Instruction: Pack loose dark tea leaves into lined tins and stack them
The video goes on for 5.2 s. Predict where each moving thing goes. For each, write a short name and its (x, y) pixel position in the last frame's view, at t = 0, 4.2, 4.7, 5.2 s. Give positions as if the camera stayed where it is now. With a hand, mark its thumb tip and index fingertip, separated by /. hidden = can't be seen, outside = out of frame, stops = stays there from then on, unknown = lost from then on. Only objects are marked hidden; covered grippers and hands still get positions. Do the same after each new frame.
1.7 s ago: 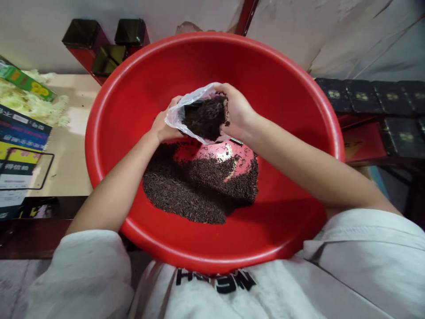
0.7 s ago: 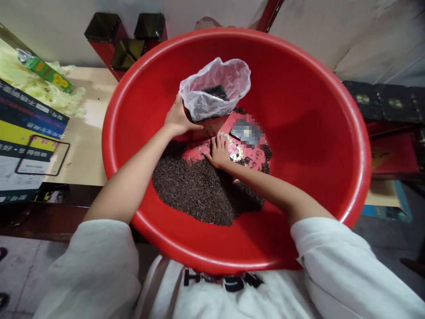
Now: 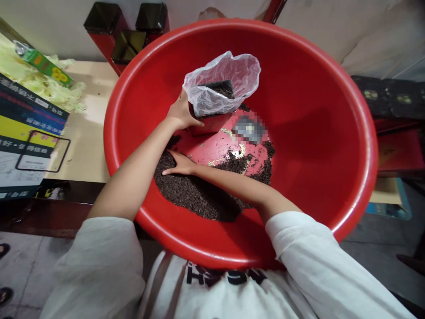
red rectangular tea tin: (212, 108) hidden hidden (220, 132)
translucent plastic liner bag: (221, 84) hidden (230, 98) (230, 99)
right hand: (160, 174)/(163, 151) (231, 135)/(241, 130) (256, 112)/(247, 120) (279, 88)/(284, 86)

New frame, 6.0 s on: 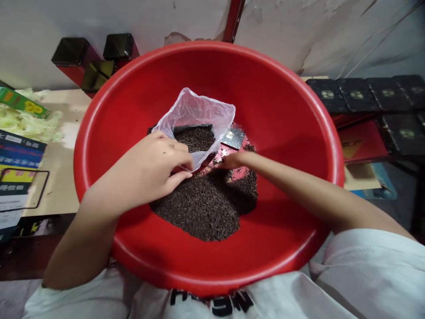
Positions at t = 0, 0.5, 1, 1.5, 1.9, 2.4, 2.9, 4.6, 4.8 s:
translucent plastic liner bag: (196, 125) (196, 123) (194, 124) (194, 125) (185, 127) (191, 129) (186, 126) (198, 129) (195, 129)
handful of dark tea leaves: hidden (201, 190) (210, 190) (211, 181) (218, 112) (196, 134) hidden hidden hidden
left hand: (190, 169)/(188, 173) (205, 165)/(197, 160) (168, 105)/(169, 107) (160, 102)/(161, 104) (156, 99)/(159, 102) (173, 126)/(161, 129) (162, 111)/(157, 124) (178, 147)/(180, 148) (183, 161)/(185, 148)
right hand: (214, 166)/(224, 164) (196, 200)/(197, 186) (187, 188)/(191, 192) (183, 168)/(196, 176) (177, 86)/(201, 107) (185, 132)/(191, 131) (189, 136)/(194, 135) (205, 141)/(205, 140) (208, 142)/(210, 145)

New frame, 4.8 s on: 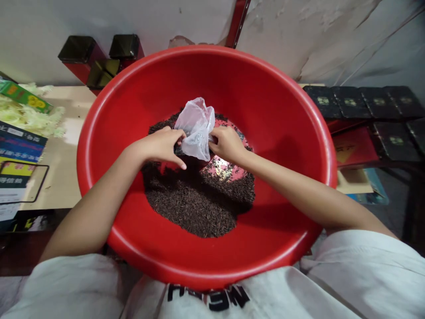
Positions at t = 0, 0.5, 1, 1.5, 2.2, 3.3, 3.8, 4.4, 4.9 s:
translucent plastic liner bag: (196, 128) (195, 125) (201, 131) (195, 132) (205, 129) (201, 140) stops
black tin lid with gold emblem: (228, 142) (228, 142) (228, 142) (228, 142) (228, 142) (228, 142) (230, 137) (227, 137) (228, 117)
left hand: (183, 159)/(185, 147) (187, 135)/(185, 122) (205, 139)/(199, 136) (197, 127)/(188, 121) (196, 145)/(192, 144) (204, 149)/(199, 135) (199, 159)/(200, 140) (206, 155)/(201, 140) (195, 139)/(198, 138)
right hand: (207, 142)/(209, 145) (196, 141)/(203, 148) (202, 129)/(209, 131) (203, 142)/(209, 116) (207, 124)/(211, 128) (201, 133)/(202, 138) (224, 137)/(225, 122) (226, 150)/(235, 128) (228, 127)/(233, 129)

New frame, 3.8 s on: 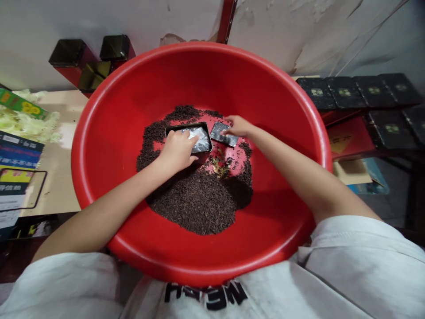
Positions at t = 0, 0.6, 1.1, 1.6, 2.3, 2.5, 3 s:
red rectangular tea tin: (191, 144) (191, 144) (191, 144) (189, 148) (189, 153) (189, 153) (193, 153)
black tin lid with gold emblem: (224, 134) (222, 134) (219, 113) (196, 132) (184, 139) (185, 137) (194, 139)
left hand: (195, 158)/(195, 139) (202, 153)/(196, 138) (190, 138)/(193, 137) (183, 135)/(185, 132) (172, 119)/(175, 124) (169, 115)/(176, 130) (204, 147)/(193, 117)
right hand: (220, 134)/(220, 120) (223, 147)/(231, 125) (222, 124)/(228, 126) (212, 152)/(202, 113) (187, 125)/(186, 120) (192, 120)/(195, 126) (194, 123)/(193, 127)

